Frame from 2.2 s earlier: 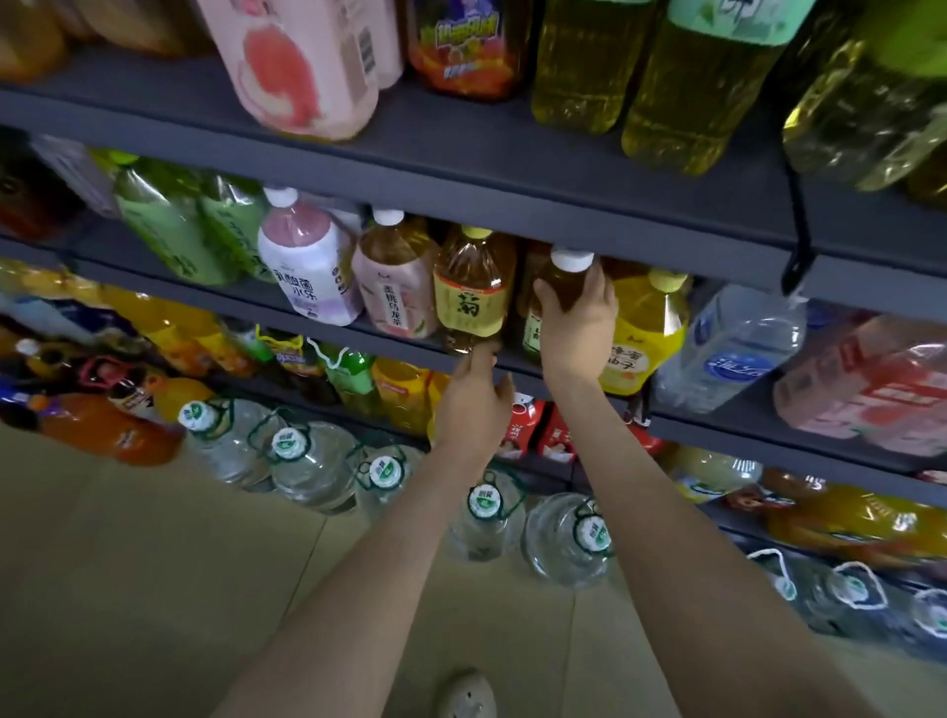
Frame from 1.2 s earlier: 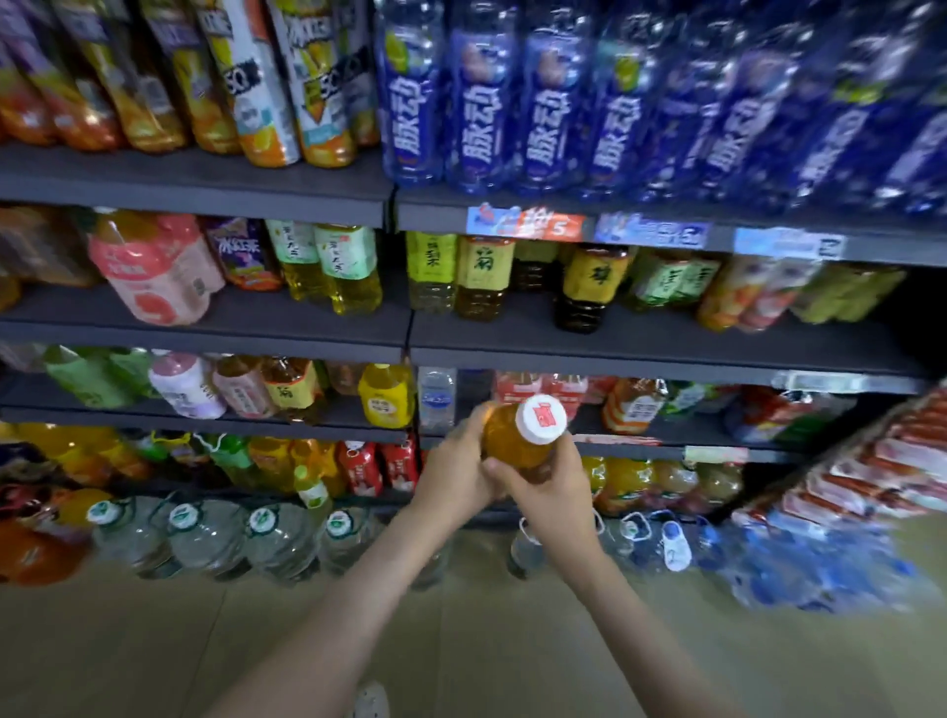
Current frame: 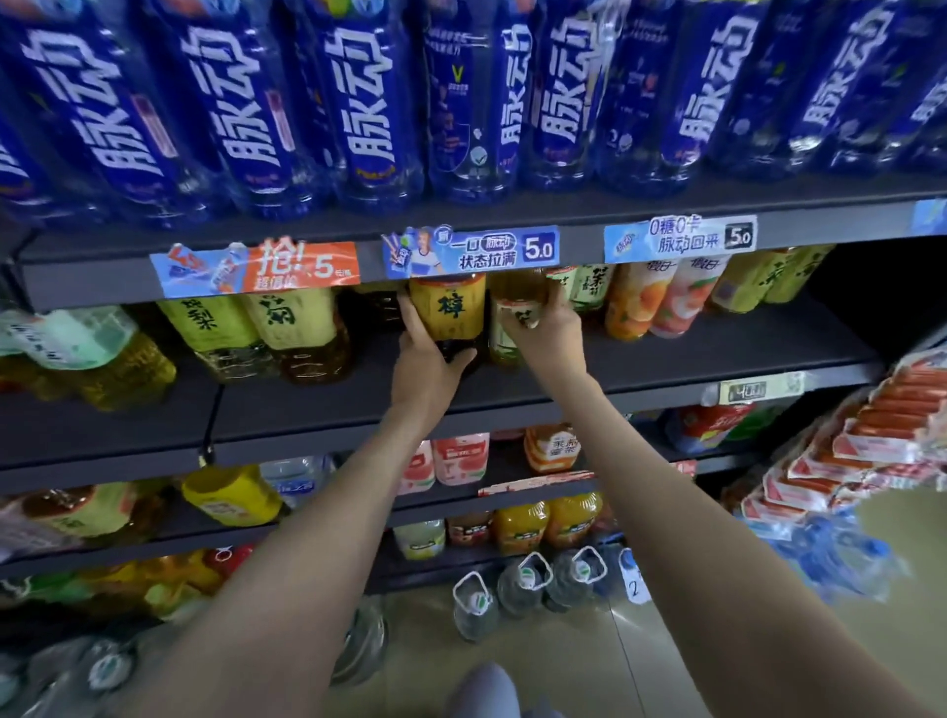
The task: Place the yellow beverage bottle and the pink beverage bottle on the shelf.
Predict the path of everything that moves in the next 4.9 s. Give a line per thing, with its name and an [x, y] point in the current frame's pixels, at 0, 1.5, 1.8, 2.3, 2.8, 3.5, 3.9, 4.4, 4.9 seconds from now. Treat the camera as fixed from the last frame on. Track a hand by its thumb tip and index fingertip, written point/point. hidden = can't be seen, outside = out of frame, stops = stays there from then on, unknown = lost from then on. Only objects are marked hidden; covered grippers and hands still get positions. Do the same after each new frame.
white-capped tea bottle with green label: [516, 314] [376, 349] hidden hidden hidden hidden hidden hidden hidden
left hand: [472, 348]/[396, 289] [30, 657]/[61, 641] outside outside outside outside outside [17, 598]/[42, 562] [139, 580]/[153, 552]
right hand: [503, 313]/[538, 292] [36, 646]/[58, 630] outside outside outside outside outside [86, 591]/[158, 575] [185, 494]/[275, 481]

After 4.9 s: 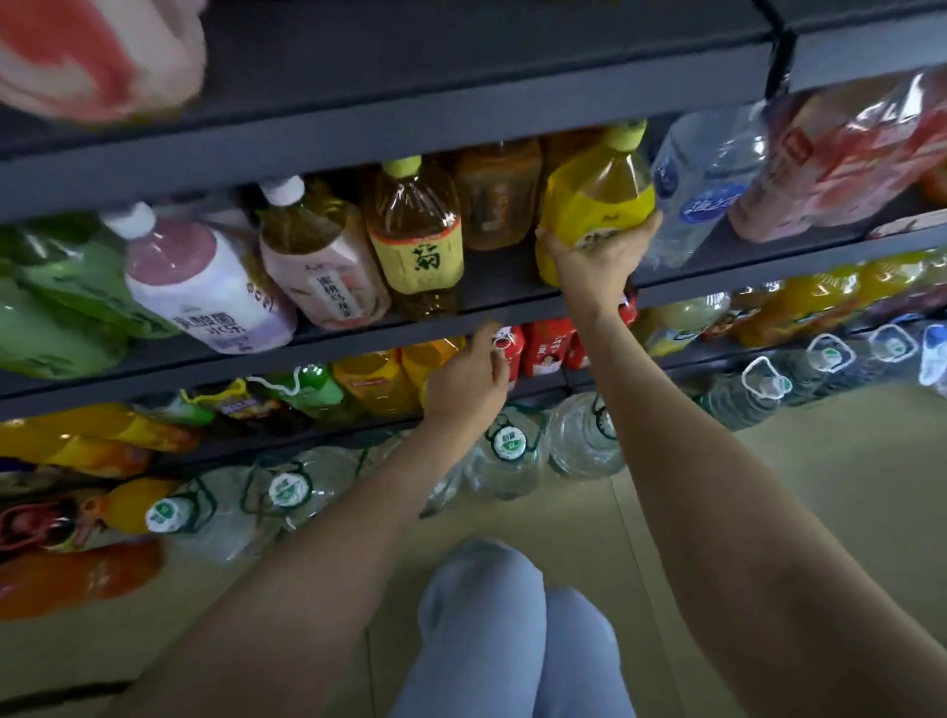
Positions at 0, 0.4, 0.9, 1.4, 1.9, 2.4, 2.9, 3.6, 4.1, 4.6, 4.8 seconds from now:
yellow honey citron drink bottle: [595, 204] [606, 298] [217, 394] outside outside outside stops
yellow-capped chrysanthemum tea bottle: [416, 241] [416, 241] [416, 241] [416, 241] [416, 241] [416, 241] [416, 241] [416, 241] [419, 232] [540, 291] [807, 174]
left hand: [495, 348]/[492, 318] [539, 424]/[482, 347] [262, 505]/[172, 411] outside outside outside outside [323, 411]/[315, 384] [382, 364]/[363, 327] [552, 398]/[474, 269] [865, 360]/[687, 138]
right hand: [537, 232]/[645, 213] [555, 337]/[648, 292] [95, 523]/[299, 357] outside outside outside outside [381, 401]/[415, 369] [350, 239]/[465, 201] [469, 327]/[585, 286] [723, 233]/[941, 153]

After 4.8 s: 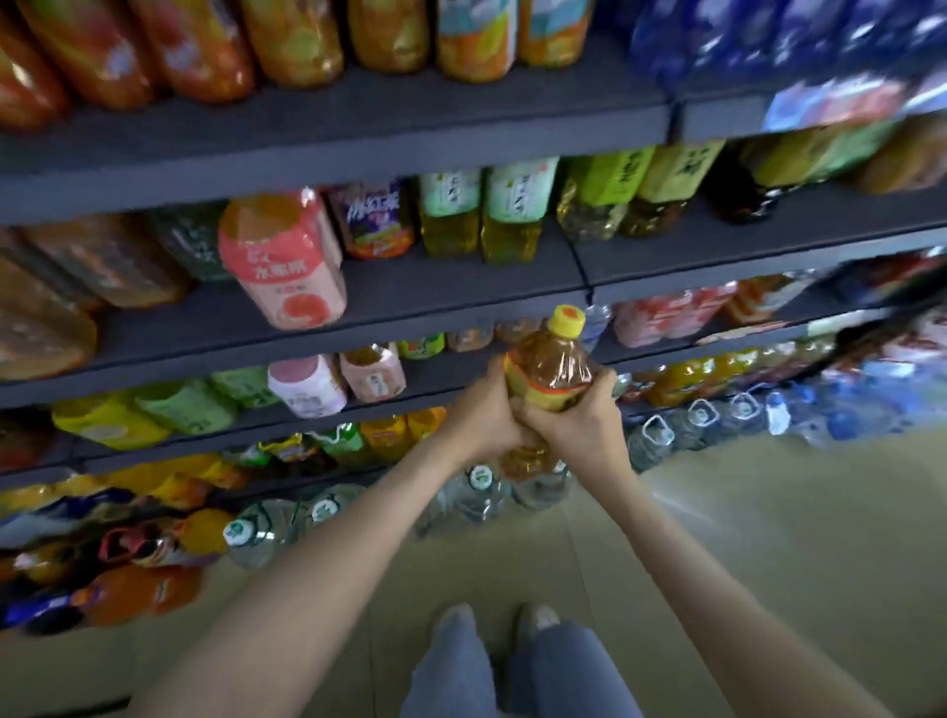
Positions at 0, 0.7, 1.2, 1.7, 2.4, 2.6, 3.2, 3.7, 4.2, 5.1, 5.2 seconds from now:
yellow-capped chrysanthemum tea bottle: [546, 380] outside [795, 205] [742, 174] [721, 179] [721, 179] [721, 179] hidden hidden hidden hidden
left hand: [556, 433]/[522, 360] outside/[890, 229] [681, 244]/[666, 185] [677, 234]/[675, 164] [691, 269]/[680, 216] [696, 371]/[668, 345] [488, 548]/[472, 517] [219, 601]/[215, 574] [147, 507]/[142, 489] [51, 491]/[49, 468] [82, 485]/[83, 460]
right hand: [515, 403]/[574, 379] [922, 290]/outside [779, 213]/[834, 195] [709, 177]/[787, 140] [720, 259]/[745, 219] [716, 347]/[712, 320] [493, 530]/[479, 516] [280, 546]/[298, 512] [215, 470]/[246, 444] [124, 463]/[152, 444] [158, 457]/[197, 435]

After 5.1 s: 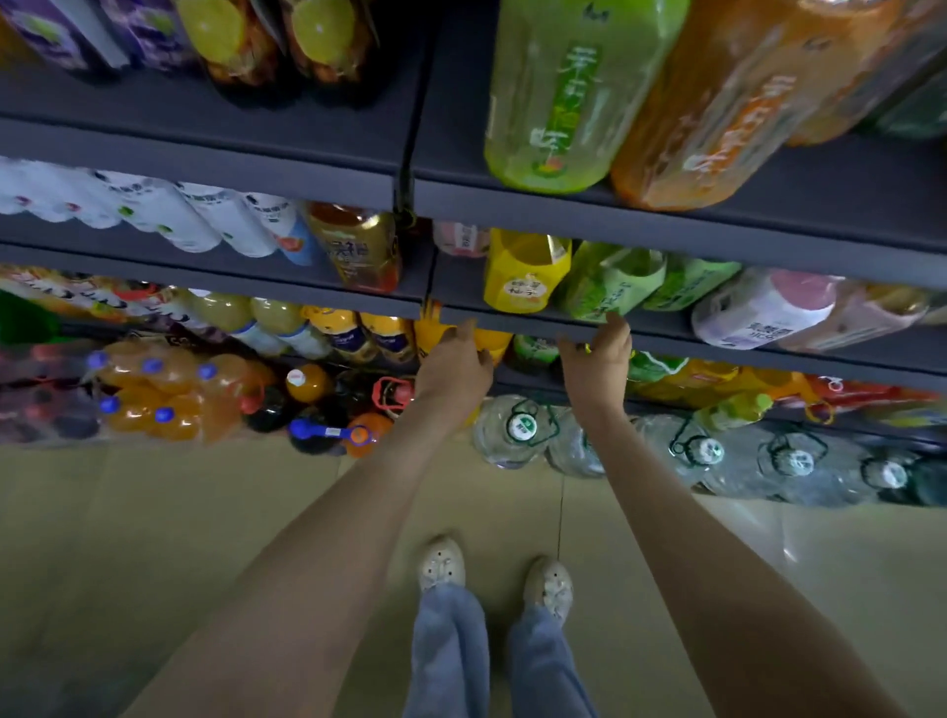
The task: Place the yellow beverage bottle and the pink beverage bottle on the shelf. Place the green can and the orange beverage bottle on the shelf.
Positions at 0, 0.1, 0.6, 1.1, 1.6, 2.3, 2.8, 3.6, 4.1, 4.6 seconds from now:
pink peach oolong tea bottle: [858, 315] [858, 315] [858, 315] [852, 310] [845, 393] [456, 362] [451, 268] [444, 266] stops
left hand: [484, 346]/[469, 314] [510, 350]/[498, 316] [724, 348]/[737, 291] [787, 333]/[779, 280] [840, 452]/[829, 359] [490, 387]/[439, 332] [457, 306]/[432, 228] [444, 298]/[422, 287] [329, 253]/[336, 265] unknown
right hand: [563, 340]/[594, 327] [595, 344]/[639, 332] [752, 317]/[835, 299] [895, 274]/[926, 264] [911, 369]/[919, 363] [506, 384]/[522, 357] [467, 304]/[477, 284] [471, 317]/[478, 305] [364, 242]/[352, 229] unknown

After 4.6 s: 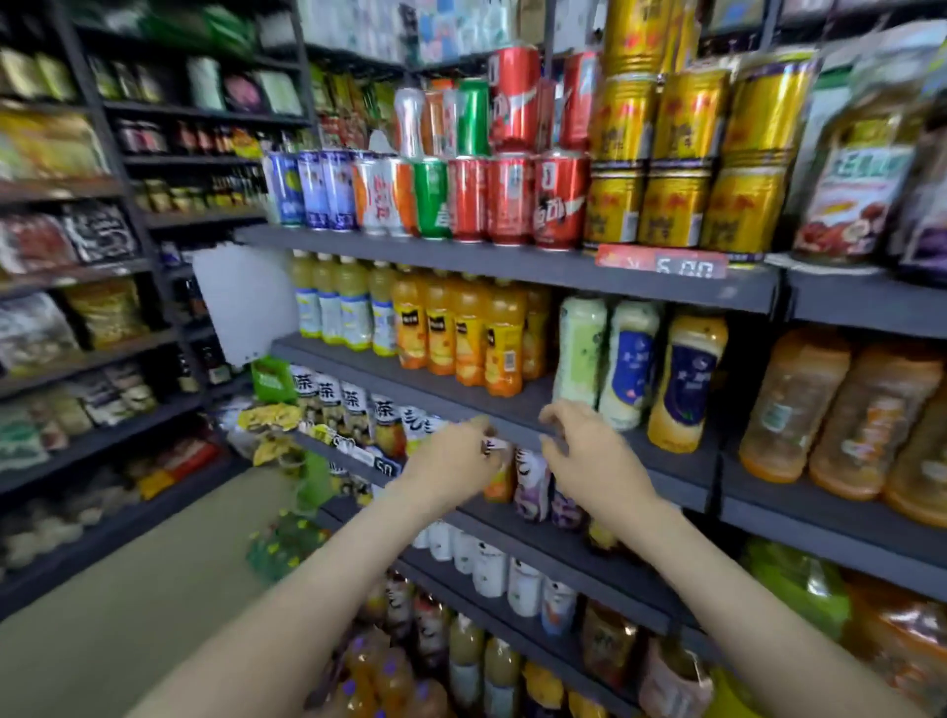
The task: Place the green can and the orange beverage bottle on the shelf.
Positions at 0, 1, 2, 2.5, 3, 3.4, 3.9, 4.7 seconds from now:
green Sprite can: [432, 197] [395, 190] [436, 201] stops
orange juice bottle with black logo: [505, 339] [505, 339] [505, 339] [486, 337] [528, 350] [515, 341] [506, 342] [506, 342]
left hand: [500, 442]/[493, 427] [350, 198]/[355, 168] [395, 184]/[401, 145] [388, 305]/[388, 279] [461, 355]/[450, 338] [476, 360]/[456, 336] [588, 379]/[570, 365] [592, 397]/[571, 360]
right hand: [543, 430]/[539, 415] [418, 208]/[416, 172] [418, 178]/[430, 150] [431, 312]/[438, 290] [489, 369]/[525, 355] [498, 365]/[521, 347] [610, 395]/[653, 382] [657, 412]/[706, 406]

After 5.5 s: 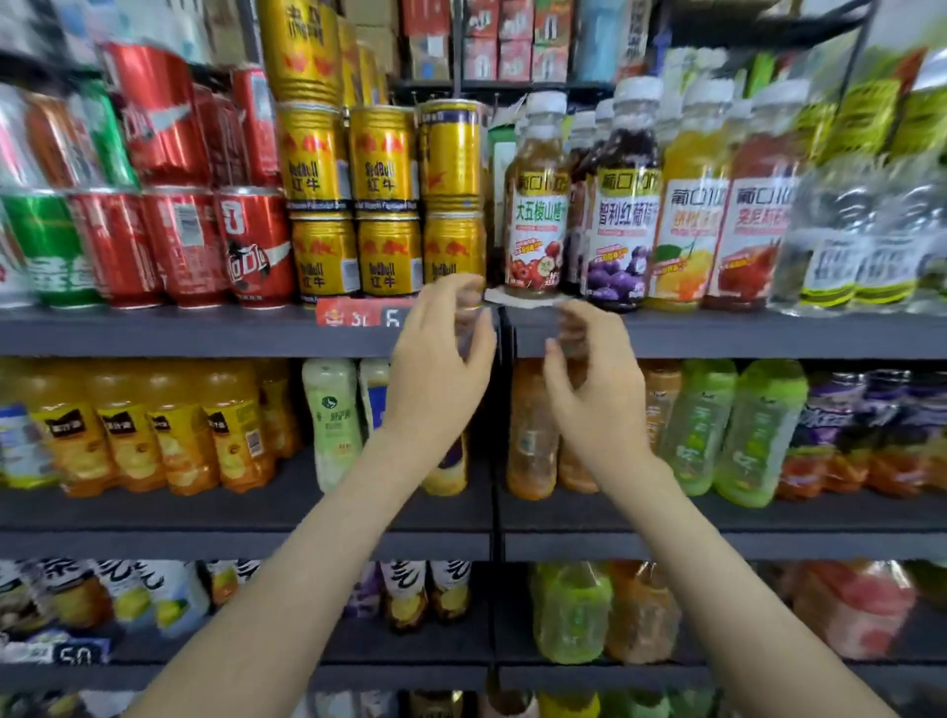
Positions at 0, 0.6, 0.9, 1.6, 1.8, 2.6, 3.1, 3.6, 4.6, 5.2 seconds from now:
left hand: [483, 310]/[479, 277] [634, 267]/[591, 162] [653, 266]/[618, 157] [753, 321]/[733, 287] [796, 419]/[789, 384] outside outside outside outside outside
right hand: [551, 337]/[559, 299] [666, 281]/[691, 201] [705, 283]/[727, 194] [827, 306]/[853, 248] [853, 405]/[857, 361] outside outside outside outside outside

